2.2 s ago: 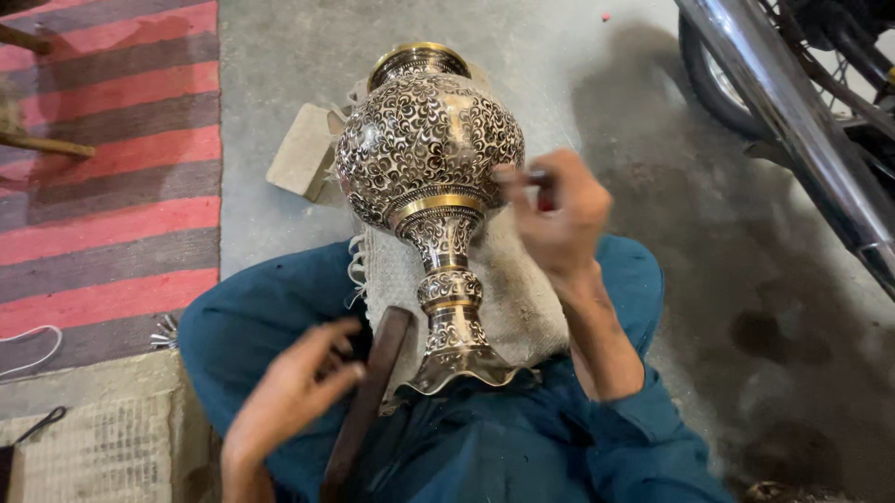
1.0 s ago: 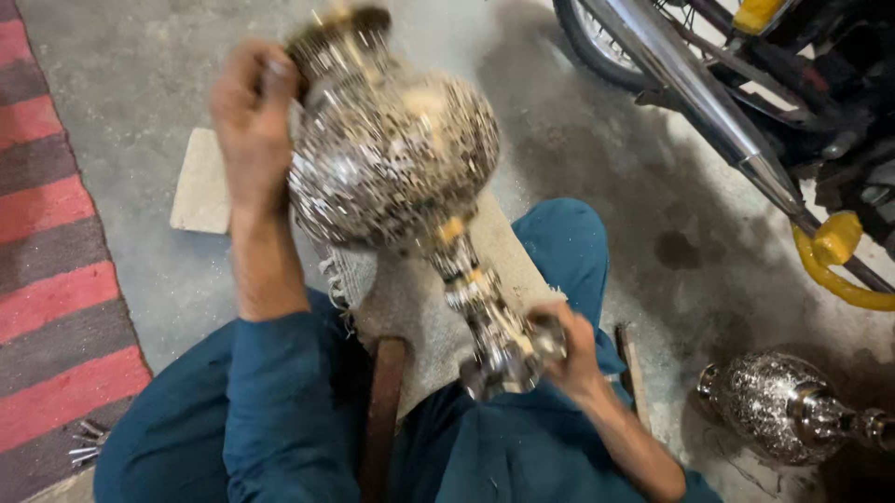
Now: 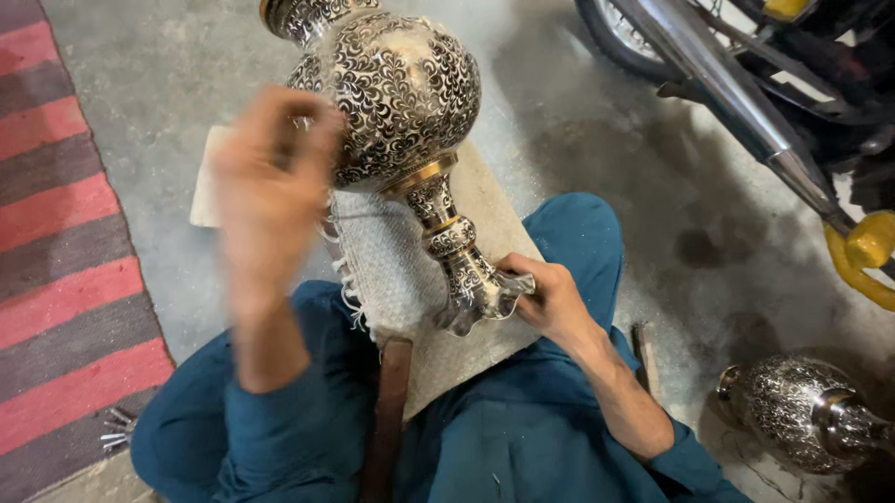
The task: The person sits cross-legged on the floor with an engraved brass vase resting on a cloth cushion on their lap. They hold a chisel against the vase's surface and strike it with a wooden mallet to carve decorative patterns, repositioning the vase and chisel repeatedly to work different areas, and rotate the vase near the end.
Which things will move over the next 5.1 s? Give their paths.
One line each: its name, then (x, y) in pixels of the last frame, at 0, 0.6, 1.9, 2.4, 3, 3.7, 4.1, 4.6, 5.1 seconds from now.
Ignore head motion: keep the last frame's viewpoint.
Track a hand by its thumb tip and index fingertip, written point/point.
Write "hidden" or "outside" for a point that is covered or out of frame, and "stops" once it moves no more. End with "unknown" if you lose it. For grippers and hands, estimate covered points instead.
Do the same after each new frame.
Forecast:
engraved brass vase: (406, 140) (398, 145) (385, 142) stops
dark wooden mallet: (387, 416) (387, 416) (387, 416) (387, 416) (387, 416) (317, 406) (297, 372) (315, 343) (376, 430)
small steel chisel: hidden hidden hidden hidden (553, 171) (418, 186) (412, 184) (411, 187) (547, 192)
thin white cord: (330, 77) (411, 73) (432, 262) stops
left hand: (328, 116)/(322, 118) (414, 171)/(418, 148) (418, 300)/(401, 268) (474, 323)/(470, 299) (397, 452)/(362, 409) (364, 417)/(332, 397) (359, 395)/(309, 358) (365, 372)/(329, 335) (396, 472)/(367, 424)
right hand: (503, 293)/(494, 272) (505, 307)/(490, 277) (428, 207)/(420, 195) (453, 178)/(452, 165) (549, 177)/(540, 170) (422, 203)/(407, 178) (414, 204)/(402, 175) (418, 209)/(403, 180) (552, 197)/(542, 196)

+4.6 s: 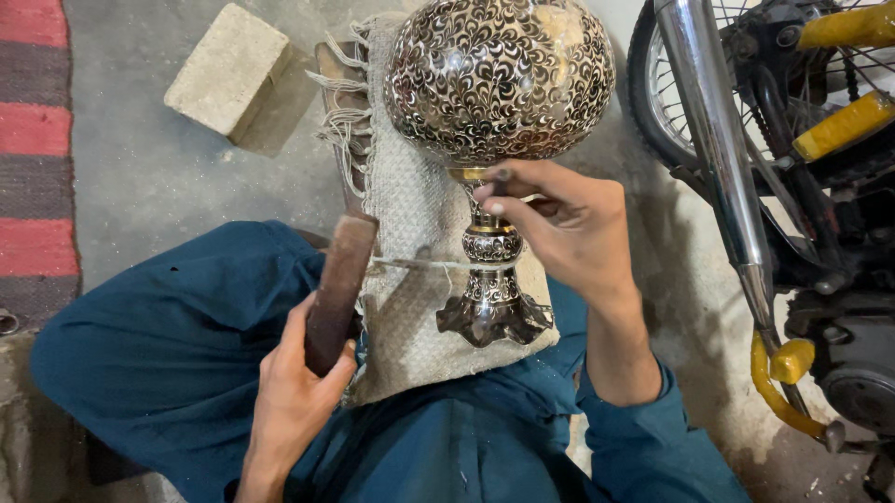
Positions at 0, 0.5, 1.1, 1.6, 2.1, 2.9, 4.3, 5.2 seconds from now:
engraved brass vase: (496, 129) (496, 129) (496, 126) (486, 119) (484, 126) (486, 124) (510, 121) (507, 160)
dark wooden mallet: (336, 305) (325, 404) (384, 442) stops
small steel chisel: (499, 180) (581, 229) (537, 300) (517, 308) hidden hidden hidden hidden
light wooden stick: (587, 403) (587, 403) (587, 403) (587, 403) (587, 403) (587, 403) (656, 349) (540, 290)
thin white cord: (468, 265) (468, 265) (468, 265) (468, 265) (470, 262) (477, 262) (491, 260) (492, 302)
left hand: (350, 344)/(321, 292) (325, 450)/(304, 391) (343, 380)/(327, 342) (439, 283)/(438, 260) (448, 266)/(439, 240) (456, 265)/(448, 266) (479, 286)/(455, 280) (466, 308)/(460, 287)
right hand: (496, 205)/(494, 170) (583, 235)/(574, 231) (541, 305)/(518, 288) (498, 298)/(498, 279) (504, 302)/(499, 281) (510, 306)/(504, 283) (635, 380)/(656, 381) (576, 299)/(579, 283)

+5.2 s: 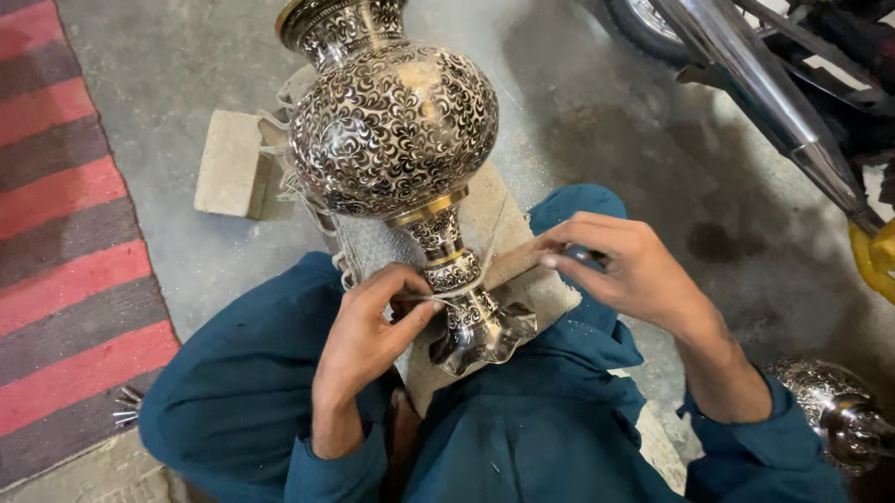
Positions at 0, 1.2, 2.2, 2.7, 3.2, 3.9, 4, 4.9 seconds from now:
dark wooden mallet: (401, 436) (336, 387) (360, 320) (337, 287) (318, 262) (311, 266) (316, 252) (329, 266)
light wooden stick: (515, 263) (425, 310) stops
left hand: (439, 304)/(429, 286) (352, 424)/(327, 395) (366, 368)/(330, 316) (333, 339)/(293, 284) (317, 323)/(262, 244) (306, 308)/(262, 235) (311, 315)/(253, 240) (311, 304)/(286, 234)
right hand: (544, 261)/(542, 245) (414, 245)/(396, 218) (411, 240)/(398, 216) (412, 240)/(398, 213) (419, 236)/(403, 210) (418, 236)/(406, 208) (422, 236)/(406, 210) (420, 239)/(405, 215)

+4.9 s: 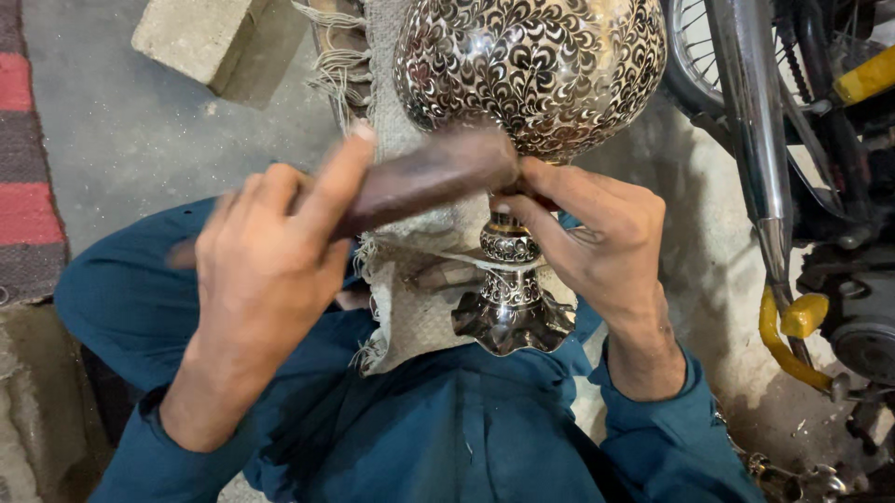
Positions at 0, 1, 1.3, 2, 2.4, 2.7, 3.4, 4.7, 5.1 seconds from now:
dark wooden mallet: (385, 193) (400, 184) (422, 170) (449, 187) (466, 165) (458, 177) (484, 191) (536, 174) (463, 168)
small steel chisel: (512, 187) (518, 186) (518, 189) (520, 190) (521, 190) hidden hidden hidden (586, 168)
left hand: (333, 229)/(361, 135) (335, 213)/(373, 124) (363, 239)/(370, 116) (345, 203)/(425, 120) (370, 216)/(412, 88) (329, 207)/(417, 108) (352, 209)/(450, 119) (415, 182)/(492, 94) (332, 235)/(425, 107)
right hand: (508, 198)/(512, 165) (515, 197)/(523, 165) (513, 205)/(530, 171) (514, 205)/(526, 187) (516, 208)/(530, 170) (516, 210)/(533, 171) (516, 212)/(533, 177) (520, 211)/(541, 174) (567, 175)/(577, 153)

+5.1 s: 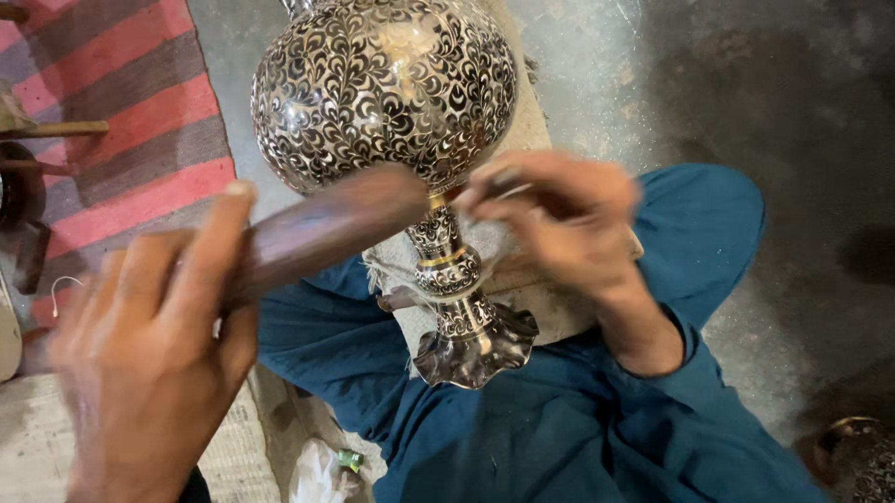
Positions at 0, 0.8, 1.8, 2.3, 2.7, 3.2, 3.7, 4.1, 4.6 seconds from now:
engraved brass vase: (399, 140) (417, 127) (302, 220) (302, 220) (302, 220) (368, 162) (363, 159) (379, 157) (391, 154)
dark wooden mallet: (308, 238) (309, 305) stops
small steel chisel: (501, 187) (573, 345) hidden hidden hidden (548, 289) (589, 213) (518, 207) (430, 210)
left hand: (234, 304)/(235, 208) (502, 372)/(489, 334) unknown
right hand: (480, 200)/(476, 176) (553, 343)/(550, 295) outside/(212, 477) unknown

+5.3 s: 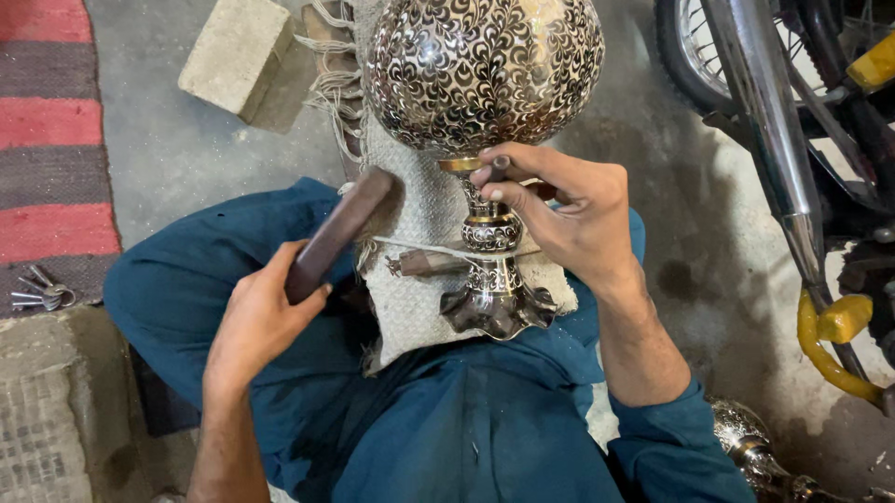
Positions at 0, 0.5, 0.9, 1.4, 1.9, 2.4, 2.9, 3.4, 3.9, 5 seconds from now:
engraved brass vase: (484, 123) (484, 123) (484, 123) (484, 123) (484, 123) (476, 101) (392, 14) (490, 359) (502, 358) (530, 367)
dark wooden mallet: (329, 249) (332, 213) (314, 284) (387, 435) stops
small steel chisel: (499, 170) (497, 169) (640, 133) (665, 195) (689, 252) (712, 305) (644, 395) (652, 342) (661, 280) (587, 294)
light wooden stick: (489, 254) (489, 254) (489, 254) (489, 254) (489, 254) (489, 254) (489, 254) (489, 254) (489, 254) (452, 222)
thin white cord: (473, 254) (473, 254) (473, 254) (455, 250) (486, 235) (635, 270) (530, 389) (624, 215) (572, 301) (493, 231)
left hand: (327, 288)/(306, 242) (331, 273)/(307, 201) (314, 335)/(295, 287) (374, 370)/(374, 337) outside (489, 214)/(535, 195) (531, 117)/(578, 118) (583, 303)/(550, 171) (542, 291)/(488, 216) (406, 262)/(401, 223)
right hand: (491, 185)/(487, 150) (493, 185)/(487, 153) (636, 143)/(630, 132) (485, 164)/(469, 133) (607, 97)/(600, 124) (667, 324)/(660, 275) (614, 423)/(601, 416) (619, 105)/(625, 49) (623, 311)/(596, 289) (542, 305)/(566, 228)

